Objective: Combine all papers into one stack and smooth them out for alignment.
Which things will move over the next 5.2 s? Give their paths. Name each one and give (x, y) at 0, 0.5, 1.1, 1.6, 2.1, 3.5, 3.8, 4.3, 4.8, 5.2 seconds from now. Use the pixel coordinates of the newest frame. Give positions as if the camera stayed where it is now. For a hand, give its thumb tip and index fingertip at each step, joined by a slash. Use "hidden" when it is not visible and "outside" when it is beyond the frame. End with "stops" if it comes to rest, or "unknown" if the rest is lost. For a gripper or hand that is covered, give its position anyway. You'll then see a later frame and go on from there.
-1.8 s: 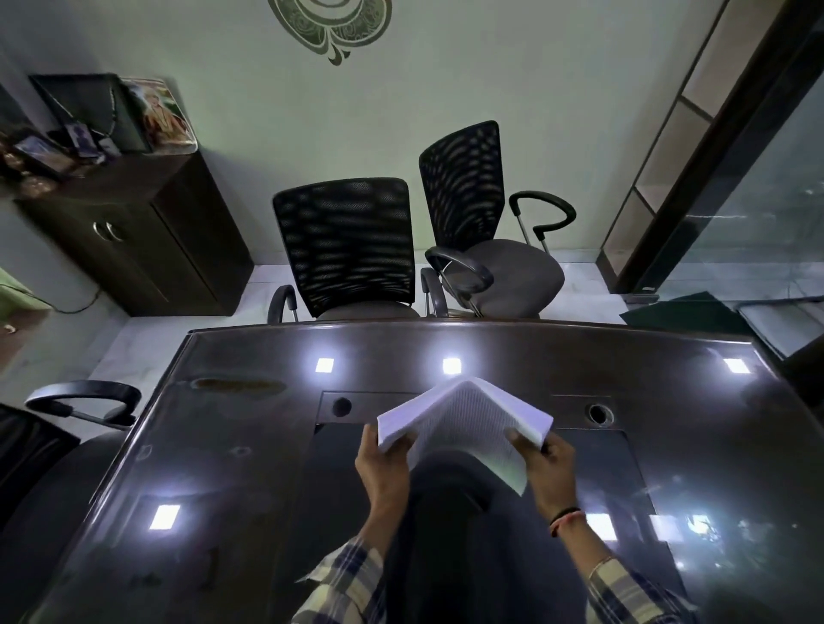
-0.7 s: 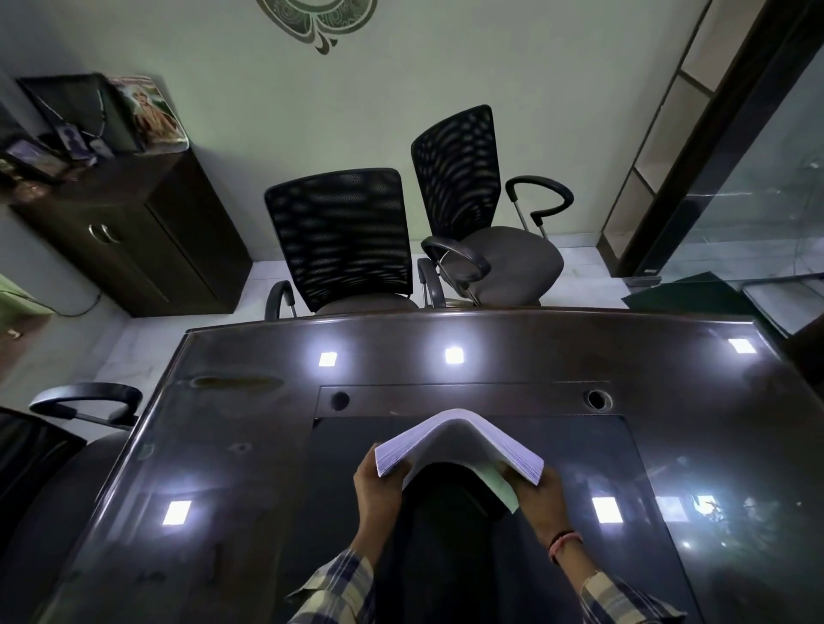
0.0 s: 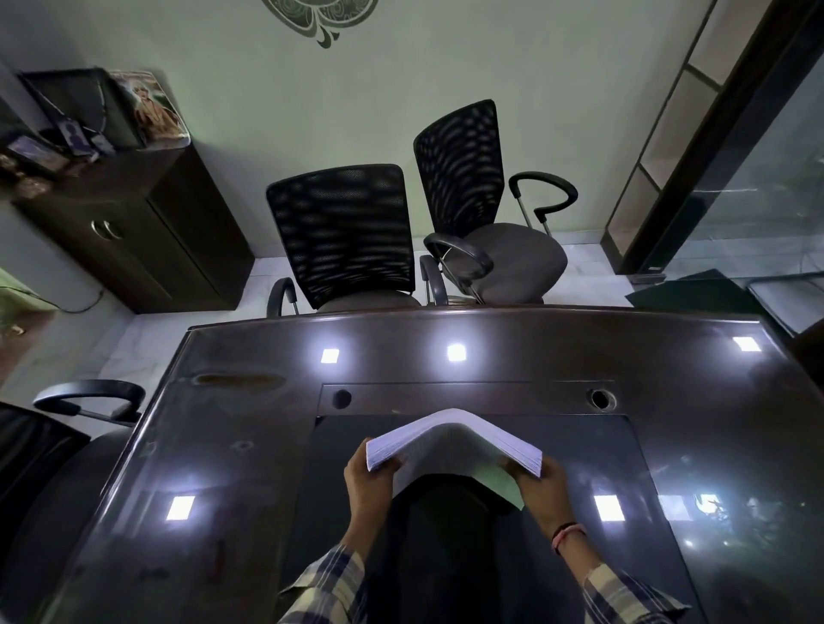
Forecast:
stack of white printed papers: (455, 443) (455, 444) (456, 443) (458, 451) (456, 432) (453, 418) (455, 418) (448, 429) (454, 419) (459, 432)
left hand: (399, 464)/(395, 453) (393, 428)/(394, 434) (411, 444)/(387, 425) (453, 443)/(444, 421) (435, 418)/(438, 412) (428, 435)/(420, 420) (428, 430)/(423, 421) (425, 400)/(435, 374) (397, 412)/(399, 403) (399, 450)/(398, 434)
right hand: (504, 467)/(503, 453) (515, 442)/(511, 438) (500, 461)/(511, 440) (514, 471)/(512, 458) (534, 466)/(540, 443) (480, 433)/(486, 420) (483, 430)/(484, 419) (497, 439)/(483, 441) (531, 427)/(532, 424) (522, 441)/(520, 426)

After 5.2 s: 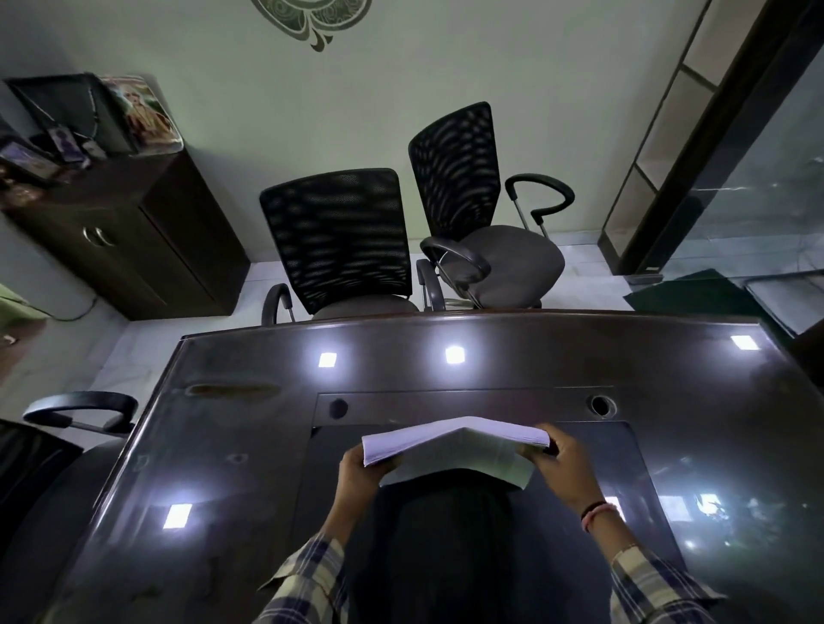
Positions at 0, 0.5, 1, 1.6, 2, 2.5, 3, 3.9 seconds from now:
stack of white printed papers: (457, 445) (449, 446) (446, 459) (460, 449) (459, 440) (457, 447) (458, 449) (455, 438)
left hand: (396, 464)/(395, 447) (395, 457)/(394, 444) (382, 457)/(356, 441) (423, 456)/(417, 446) (418, 410)/(411, 414) (413, 424)/(412, 414) (422, 474)/(413, 430) (402, 452)/(402, 452)
right hand: (522, 453)/(520, 439) (499, 449)/(494, 438) (456, 434)/(441, 440) (490, 460)/(490, 442) (486, 434)/(487, 417) (481, 462)/(484, 443) (484, 468)/(488, 455) (499, 451)/(494, 435)

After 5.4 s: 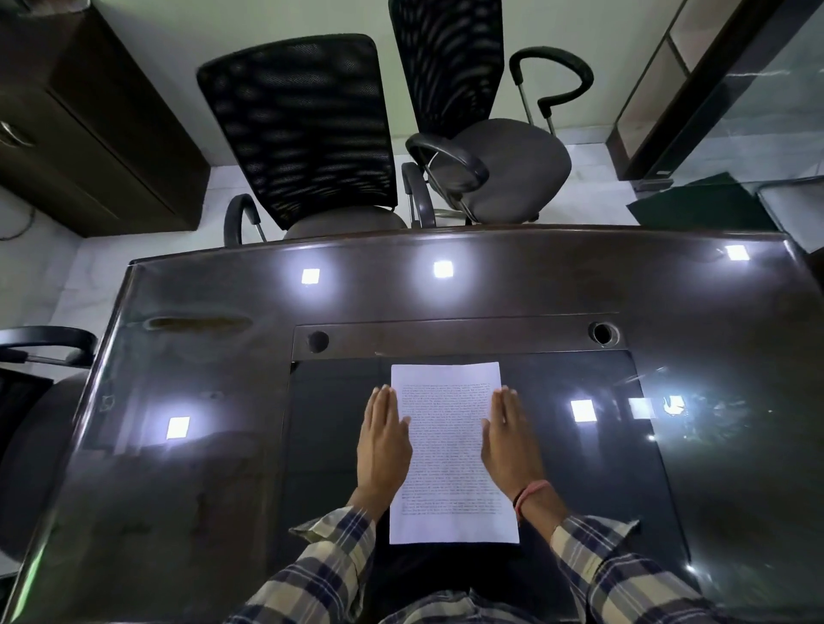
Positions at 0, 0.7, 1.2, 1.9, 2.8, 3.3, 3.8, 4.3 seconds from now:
left hand: (408, 422)/(392, 392) (437, 410)/(416, 377) (437, 411)/(412, 378) (440, 423)/(413, 389) (448, 461)/(428, 427) (446, 468)/(424, 431) (437, 402)/(415, 369) (438, 402)/(417, 368)
right hand: (489, 423)/(497, 399) (463, 409)/(486, 378) (462, 412)/(490, 382) (457, 427)/(484, 393) (443, 454)/(452, 416) (471, 399)/(484, 368) (472, 402)/(489, 369) (469, 453)/(492, 418)

